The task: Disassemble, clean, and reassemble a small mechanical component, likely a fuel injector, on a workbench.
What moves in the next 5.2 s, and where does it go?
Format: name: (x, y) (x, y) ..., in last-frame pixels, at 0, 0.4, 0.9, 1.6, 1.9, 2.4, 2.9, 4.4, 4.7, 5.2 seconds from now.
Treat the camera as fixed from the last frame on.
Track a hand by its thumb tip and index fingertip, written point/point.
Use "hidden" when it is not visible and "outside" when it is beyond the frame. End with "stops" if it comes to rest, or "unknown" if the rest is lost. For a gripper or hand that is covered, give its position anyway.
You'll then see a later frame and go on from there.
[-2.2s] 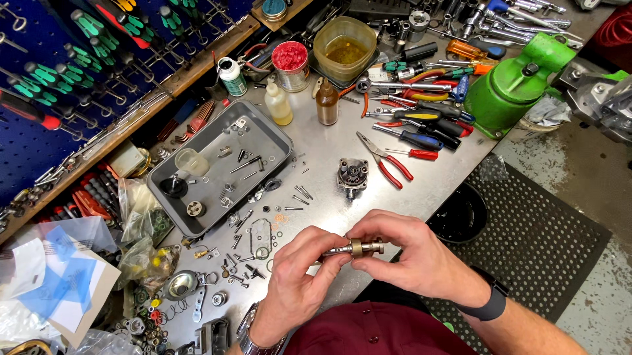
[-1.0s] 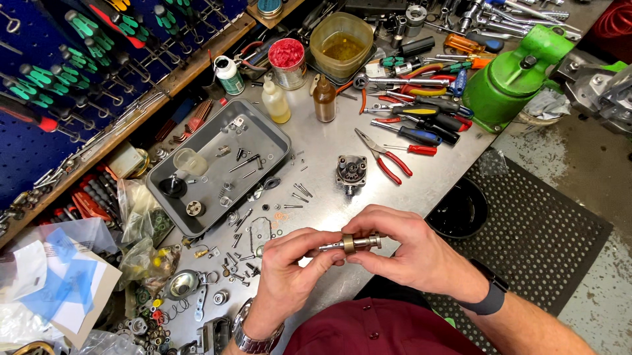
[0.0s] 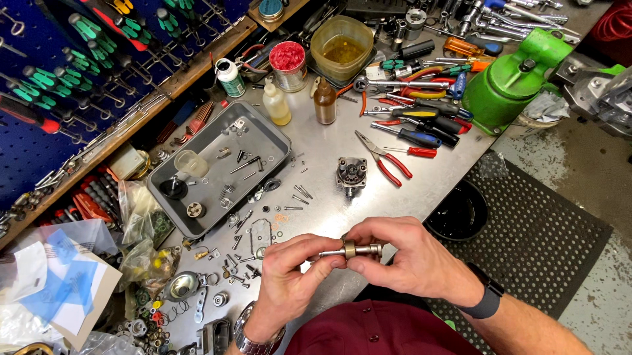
brass-colored collar sleeve: (350, 250) (349, 251) (350, 252) (351, 253) (351, 250) (360, 249) (359, 246) (365, 255) stops
left hand: (342, 258)/(343, 249) (341, 260)/(342, 249) (341, 260)/(341, 250) (342, 261)/(343, 250) (343, 260)/(343, 250) (340, 260)/(340, 250) (341, 261)/(340, 249) (346, 264)/(344, 255) (348, 267)/(347, 255) (350, 268)/(347, 257)
right hand: (351, 258)/(349, 242) (347, 261)/(347, 246) (346, 268)/(344, 243) (351, 262)/(348, 244) (350, 262)/(347, 244) (359, 260)/(356, 245) (360, 254)/(358, 253) (364, 260)/(363, 255) (366, 260)/(365, 257) (368, 260)/(368, 258)

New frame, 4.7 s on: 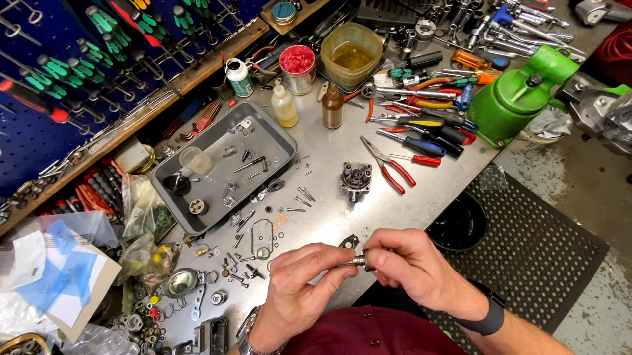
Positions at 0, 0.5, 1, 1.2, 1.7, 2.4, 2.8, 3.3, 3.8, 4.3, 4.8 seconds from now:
steel plunger shaft: (357, 260) (359, 261) (361, 258) (360, 259) (360, 260) (362, 262) (361, 262) (360, 261) (360, 264) (363, 279) (369, 289)
brass-colored collar sleeve: (368, 260) (371, 261) (373, 258) (370, 257) (370, 259) (371, 261) (372, 261) (369, 260) (372, 263) (372, 275) (371, 283)
left hand: (353, 269)/(352, 257) (355, 270)/(353, 259) (352, 268)/(351, 258) (352, 268)/(351, 258) (351, 269)/(350, 257) (354, 271)/(353, 259) (355, 271)/(352, 260) (354, 271)/(352, 259) (353, 273)/(352, 261) (359, 290)/(355, 277) (363, 301)/(360, 295)
right hand: (370, 263)/(368, 261) (373, 263)/(372, 262) (368, 270)/(364, 250) (370, 270)/(365, 251) (367, 272)/(366, 250) (368, 275)/(367, 250) (369, 276)/(368, 253) (370, 272)/(368, 254) (366, 268)/(365, 265) (366, 282)/(368, 278) (366, 285)/(365, 283)

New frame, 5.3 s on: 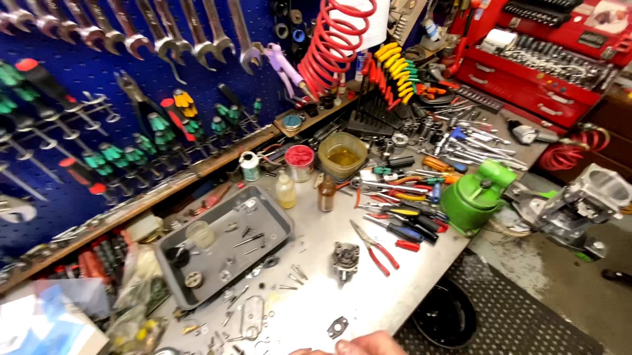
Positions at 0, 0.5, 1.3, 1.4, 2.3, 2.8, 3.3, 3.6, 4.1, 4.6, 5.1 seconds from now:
steel plunger shaft: outside (344, 353) (339, 334) (341, 332) (335, 322) (347, 314) (342, 310) stops
brass-colored collar sleeve: outside outside (344, 333) (346, 330) (348, 319) (350, 312) (350, 310) (345, 311) (349, 308) stops
right hand: (335, 344)/(331, 342) outside/(344, 348) (342, 337)/(345, 341) (340, 345)/(341, 333) (342, 322)/(347, 327) (350, 321)/(350, 320) (347, 325)/(347, 303) (341, 327)/(341, 299) (348, 327)/(345, 299) stops

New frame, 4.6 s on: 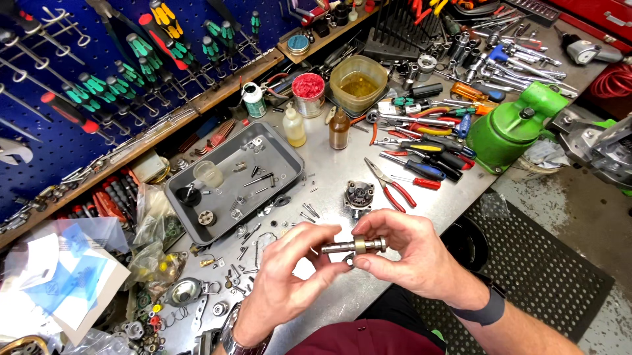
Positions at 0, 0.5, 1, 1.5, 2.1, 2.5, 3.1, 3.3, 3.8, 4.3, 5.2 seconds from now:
brass-colored collar sleeve: (359, 245) (359, 241) (362, 242) (358, 241) (355, 245) (350, 247) (346, 242) (342, 236) (356, 247) stops
left hand: (340, 257)/(337, 243) (340, 249)/(337, 241) (339, 249)/(338, 239) (339, 248)/(339, 237) (338, 253)/(338, 242) (335, 252)/(336, 240) (341, 245)/(348, 228) (343, 246)/(337, 222) (342, 257)/(340, 240) stops
right hand: (355, 262)/(355, 237) (355, 258)/(355, 233) (355, 257)/(355, 237) (354, 257)/(355, 232) (354, 259)/(353, 240) (344, 264)/(345, 241) (347, 250)/(349, 233) (358, 250)/(358, 239) (356, 264)/(352, 228) (357, 261)/(353, 239) (356, 258)/(351, 241)

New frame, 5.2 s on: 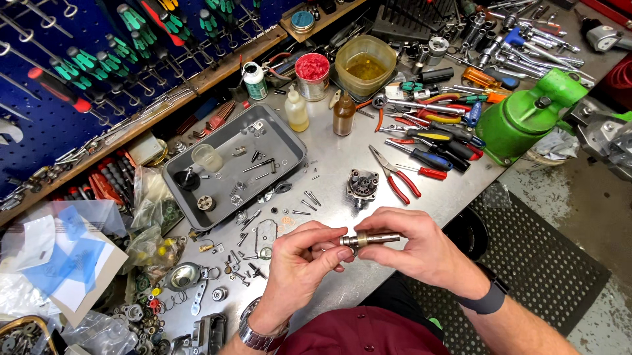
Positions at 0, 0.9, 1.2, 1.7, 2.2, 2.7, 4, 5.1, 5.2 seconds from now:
right hand: (361, 250)/(356, 233) (364, 259)/(352, 232) (367, 250)/(355, 230) (363, 261)/(354, 230) (359, 254)/(357, 245) stops

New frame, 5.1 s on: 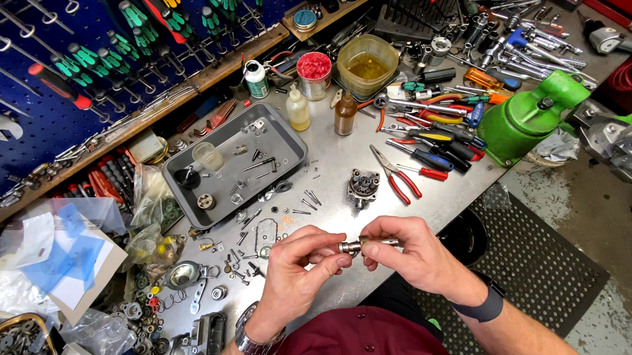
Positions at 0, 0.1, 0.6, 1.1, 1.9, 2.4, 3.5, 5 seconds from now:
steel plunger shaft: (367, 245) (367, 245) (354, 239) (315, 226) (324, 227) (333, 232) stops
brass-colored collar sleeve: (364, 243) (367, 244) (388, 238) (390, 238) hidden hidden hidden (382, 237)
black metal plate with center hole: hidden hidden (350, 250) (350, 250) (350, 250) (350, 250) (350, 250) (329, 240)
small steel washer: hidden hidden hidden (370, 240) (357, 234) (352, 228) (339, 233) hidden
left hand: (349, 259)/(348, 240) (348, 258)/(346, 240) (334, 254)/(332, 237) (299, 240)/(299, 226) (309, 239)/(309, 226) (317, 241)/(320, 229) (320, 243)/(327, 232) (320, 244)/(327, 238)
right hand: (363, 250)/(360, 245) (365, 253)/(361, 243) (384, 247)/(381, 227) (387, 244)/(388, 232) (363, 241)/(362, 234) (354, 236)/(344, 218) (353, 231)/(339, 219) (349, 247)/(343, 214)

